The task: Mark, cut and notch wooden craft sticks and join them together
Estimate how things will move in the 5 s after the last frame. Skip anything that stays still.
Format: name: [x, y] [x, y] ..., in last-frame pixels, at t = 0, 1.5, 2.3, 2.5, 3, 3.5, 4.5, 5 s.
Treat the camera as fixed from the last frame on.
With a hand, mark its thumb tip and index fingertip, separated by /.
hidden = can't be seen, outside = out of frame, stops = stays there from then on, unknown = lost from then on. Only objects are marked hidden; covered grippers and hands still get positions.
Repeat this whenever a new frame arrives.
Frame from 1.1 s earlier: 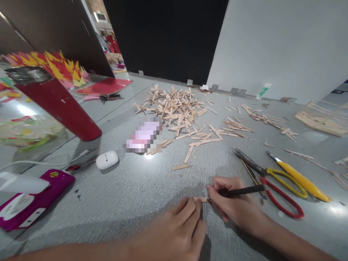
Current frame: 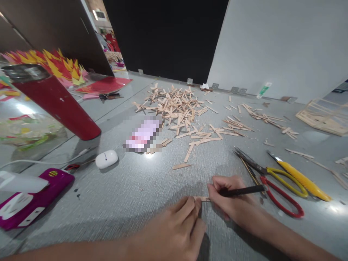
black pen: [242, 191] [240, 193] [238, 192] [238, 193] [238, 195] [241, 191] [248, 200] [216, 201]
left hand: [198, 227]/[197, 221] [200, 226]/[197, 220] [199, 228]/[197, 221] [200, 228]/[197, 220] [201, 228]/[197, 221] [201, 229]/[196, 222] [197, 225]/[196, 221] [176, 197]/[190, 193]
right hand: [206, 187]/[222, 203] [208, 189]/[225, 202] [201, 185]/[217, 202] [202, 187]/[219, 201] [208, 187]/[225, 198] [203, 185]/[218, 202] [213, 177]/[218, 188] [280, 162]/[264, 145]

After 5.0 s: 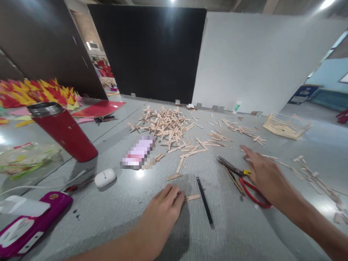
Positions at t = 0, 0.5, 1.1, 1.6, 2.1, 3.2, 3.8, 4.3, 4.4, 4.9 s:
black pen: [204, 200] [204, 200] [204, 200] [194, 212] [170, 180] [141, 200] stops
yellow utility knife: hidden hidden [244, 204] [269, 218] [292, 232] [234, 195] [232, 190] [233, 192] [233, 192] [230, 200]
wooden craft stick: [192, 197] [181, 207] [185, 196] [183, 193] [183, 193] [195, 197] [197, 195] stops
left hand: [170, 205]/[182, 200] [172, 204]/[181, 195] [188, 225]/[208, 210] [190, 225]/[198, 221] [166, 189]/[177, 186] [185, 235]/[201, 202] [186, 223]/[201, 199] [189, 225]/[202, 200] [190, 223]/[202, 201] [195, 226]/[205, 203]

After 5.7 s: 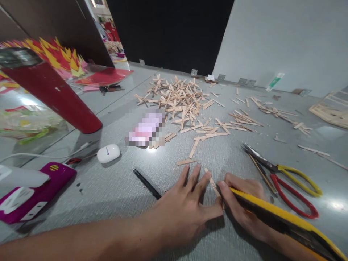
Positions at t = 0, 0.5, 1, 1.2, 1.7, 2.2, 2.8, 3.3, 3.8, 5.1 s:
yellow utility knife: [278, 219] [277, 201] [274, 202] [277, 214] [283, 209] [278, 199] [274, 207] [278, 206] hidden [331, 242]
wooden craft stick: [214, 186] [217, 188] [217, 188] [215, 188] [216, 187] [217, 188] [216, 187] [216, 187] [234, 199] [250, 209]
left hand: [207, 220]/[222, 199] [205, 217]/[223, 194] [205, 218]/[223, 197] [206, 218]/[224, 197] [206, 218]/[224, 197] [205, 220]/[223, 197] [205, 218]/[223, 194] [205, 217]/[222, 197] [220, 224]/[240, 201] [240, 242]/[255, 222]
right hand: [221, 182]/[233, 203] [220, 176]/[230, 197] [219, 178]/[230, 196] [219, 179]/[229, 197] [220, 179]/[232, 200] [220, 175]/[232, 195] [219, 177]/[228, 194] [220, 178]/[230, 198] unknown

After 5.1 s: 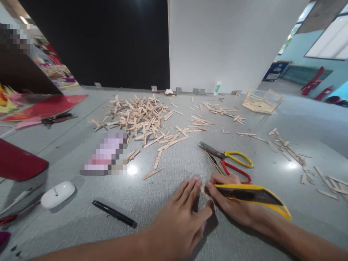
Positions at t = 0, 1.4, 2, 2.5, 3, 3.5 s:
yellow utility knife: [250, 195] [254, 203] [257, 204] [254, 198] [253, 208] [260, 209]

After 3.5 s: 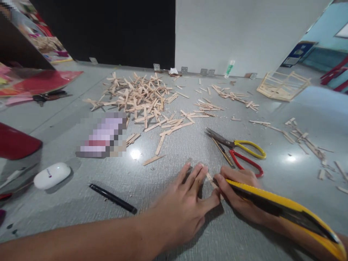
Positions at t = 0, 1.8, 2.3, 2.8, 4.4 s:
yellow utility knife: [280, 207] [274, 189] [272, 188] stops
wooden craft stick: [212, 181] [211, 182] [208, 176] [208, 176] [200, 175]
left hand: [206, 213]/[218, 189] [212, 212]/[218, 188] [201, 193]/[215, 180] [179, 158]/[192, 148] [172, 166]/[190, 162]
right hand: [215, 174]/[228, 193] [218, 170]/[224, 186] unknown

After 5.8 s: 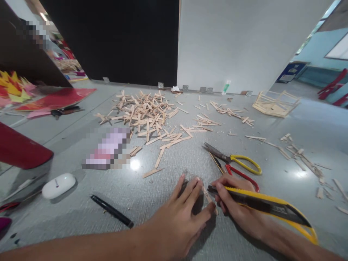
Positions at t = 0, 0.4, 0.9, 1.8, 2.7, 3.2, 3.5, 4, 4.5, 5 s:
yellow utility knife: [264, 207] [264, 207] [260, 216] [267, 223] [263, 216] [232, 228] [203, 223] [184, 237] [151, 176] [151, 176]
wooden craft stick: [207, 196] [208, 197] [207, 196] [205, 199] [200, 194] [189, 175] [187, 164] [209, 218] [198, 201] [198, 200]
thin metal file: [216, 163] [216, 163] [216, 163] [216, 163] [216, 163] [216, 163] [216, 163] [226, 160] [222, 189] [209, 201]
left hand: [203, 227]/[216, 204] [202, 227]/[217, 202] [204, 226]/[213, 202] [201, 224]/[210, 199] [178, 199]/[185, 198] [172, 183]/[184, 181] [179, 171]/[177, 178] [191, 211]/[196, 217] [188, 200]/[185, 215] [191, 200]/[186, 211]

